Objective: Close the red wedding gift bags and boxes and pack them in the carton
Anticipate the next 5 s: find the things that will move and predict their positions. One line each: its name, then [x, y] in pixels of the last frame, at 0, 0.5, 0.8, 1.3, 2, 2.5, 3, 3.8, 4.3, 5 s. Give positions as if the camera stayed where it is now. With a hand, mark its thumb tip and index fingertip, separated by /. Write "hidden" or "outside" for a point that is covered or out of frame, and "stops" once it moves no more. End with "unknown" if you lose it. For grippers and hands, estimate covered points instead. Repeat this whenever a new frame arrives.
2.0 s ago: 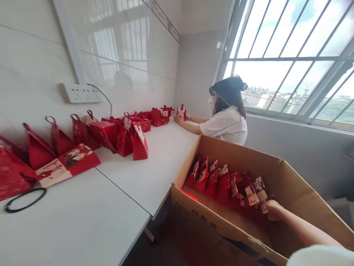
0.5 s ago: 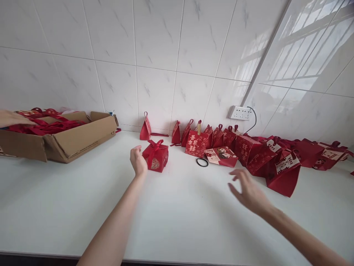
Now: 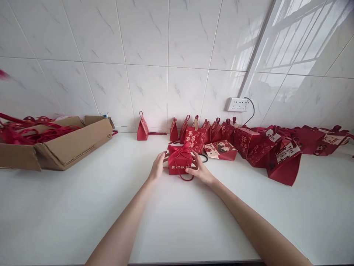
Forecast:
red gift box with ribbon bow: [180, 160] [187, 172] [185, 165] [183, 165] [186, 164] [187, 164] [187, 165] [189, 163] [190, 163] [198, 159]
left hand: [165, 152]/[167, 151] [181, 159]/[181, 160] [184, 167]/[177, 153] [182, 165]/[175, 152] [187, 166]/[172, 151] [176, 158]/[175, 163] [176, 158]/[176, 155] [187, 168]/[187, 170] [192, 176]/[195, 178] [172, 157]/[171, 161]
right hand: [185, 169]/[190, 148] [193, 184]/[190, 154] [195, 181]/[194, 148] [195, 166]/[202, 174] [197, 160]/[202, 168] [197, 159]/[202, 168] [198, 159]/[200, 166] [189, 177]/[198, 148] [191, 177]/[198, 148] [195, 175]/[210, 143]

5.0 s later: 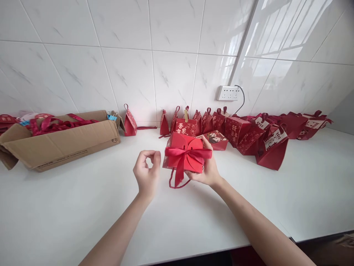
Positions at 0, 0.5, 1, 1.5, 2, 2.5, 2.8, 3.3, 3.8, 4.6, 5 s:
red gift box with ribbon bow: [185, 154] [248, 177] hidden hidden outside outside outside hidden hidden hidden hidden
red gift bag with white flap and window: [273, 148] [273, 148] [273, 148] [273, 148] [273, 148] [273, 148] [273, 148] [273, 148] [270, 149] [177, 163] [174, 169]
left hand: [158, 154]/[158, 158] [173, 165]/[170, 167] [237, 205]/[239, 206] unknown
right hand: [184, 170]/[199, 135] [256, 170]/[234, 173] unknown

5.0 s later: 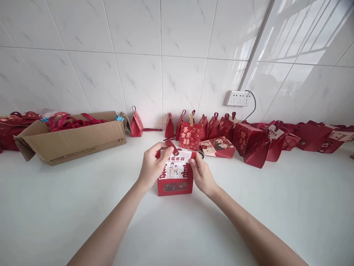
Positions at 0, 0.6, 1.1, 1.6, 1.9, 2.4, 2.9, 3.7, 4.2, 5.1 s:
red gift bag with white flap and window: [175, 174] [175, 178] [175, 183] [177, 182] [177, 183] [180, 184] [193, 175] [193, 176] [192, 177] [222, 181]
left hand: [172, 148]/[171, 153] [174, 149]/[174, 156] [174, 150]/[175, 159] [177, 151]/[177, 158] [178, 152]/[179, 157] [182, 160]/[179, 154] [183, 164]/[186, 163] [183, 163]/[186, 156] [183, 168]/[183, 152] [178, 166]/[184, 170]
right hand: [191, 157]/[186, 160] [190, 162]/[189, 147] [183, 164]/[180, 160] [184, 159]/[183, 157] [185, 158]/[182, 157] [186, 159]/[186, 161] [203, 155]/[200, 156] [202, 157]/[200, 152] [203, 159]/[203, 151] unknown

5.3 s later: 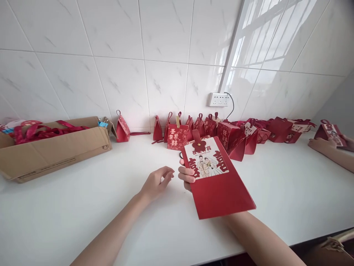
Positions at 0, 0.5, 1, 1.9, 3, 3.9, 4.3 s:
red gift bag with white flap and window: [215, 177] [168, 169] [174, 183] [174, 182] [181, 163] [173, 163] [183, 152]
left hand: [172, 171]/[174, 175] [149, 155]/[154, 152] [168, 168]/[172, 162] [170, 160]/[170, 159] [173, 170]/[173, 160] [165, 164]/[175, 168] [174, 172]/[162, 152]
right hand: [201, 151]/[184, 165] [182, 163]/[184, 164] [184, 165]/[180, 158] [181, 159]/[177, 160] [185, 161]/[181, 163] [183, 162]/[186, 162] [196, 147]/[190, 147]

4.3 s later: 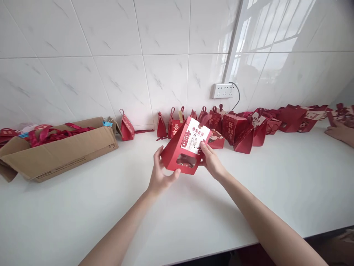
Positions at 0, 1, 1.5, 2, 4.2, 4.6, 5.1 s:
red gift bag with white flap and window: [186, 147] hidden outside [331, 258] outside outside outside

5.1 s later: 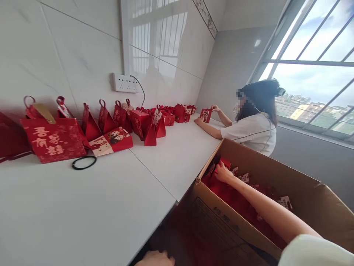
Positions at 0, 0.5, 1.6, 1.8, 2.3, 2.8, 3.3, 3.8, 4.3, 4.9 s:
red gift bag with white flap and window: [222, 166] [225, 178] hidden hidden hidden hidden hidden hidden hidden hidden
red gift bag with cartoon couple faces: [111, 141] [111, 141] [106, 148] [53, 204] [14, 242] [27, 239] [34, 249] [37, 250] [39, 248] [42, 246]
left hand: outside [153, 233]/[151, 244] [14, 200]/[36, 198] outside/[4, 187] outside outside outside/[5, 211] outside/[7, 214] [15, 223]/[16, 208] [20, 216]/[21, 226]
right hand: [213, 169]/[213, 166] [186, 135]/[188, 139] [108, 126]/[111, 132] [55, 166]/[68, 172] [38, 201]/[59, 203] [46, 196]/[64, 201] [24, 212]/[19, 202] [15, 215]/[37, 188] [20, 210]/[59, 187] [22, 209]/[63, 186]

